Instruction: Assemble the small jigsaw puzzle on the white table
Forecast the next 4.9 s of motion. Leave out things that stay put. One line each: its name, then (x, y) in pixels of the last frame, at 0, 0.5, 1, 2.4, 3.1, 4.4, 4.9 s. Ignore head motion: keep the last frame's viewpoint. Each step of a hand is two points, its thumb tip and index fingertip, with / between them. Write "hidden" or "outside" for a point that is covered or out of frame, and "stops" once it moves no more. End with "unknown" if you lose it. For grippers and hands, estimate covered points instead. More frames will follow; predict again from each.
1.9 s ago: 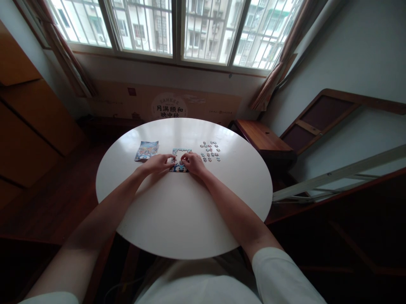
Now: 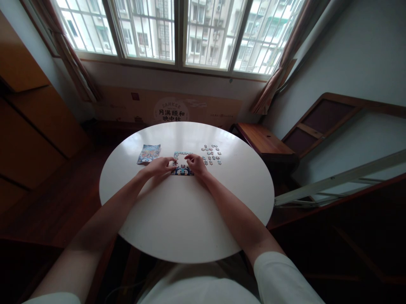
right hand: (188, 160)/(183, 159) (197, 152)/(192, 151) (225, 152)/(222, 150) (219, 153)/(216, 152) (229, 151)/(225, 148) (213, 157)/(213, 156) (212, 156)/(213, 157)

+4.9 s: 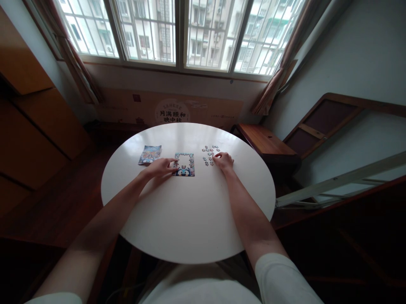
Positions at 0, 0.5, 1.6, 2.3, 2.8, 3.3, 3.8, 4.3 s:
small jigsaw piece: (214, 158) (213, 157) (213, 157) (200, 153) (191, 158) stops
right hand: (213, 157)/(214, 158) (213, 157)/(215, 158) (213, 157)/(215, 158) (198, 152)/(202, 154) (189, 158)/(191, 158) stops

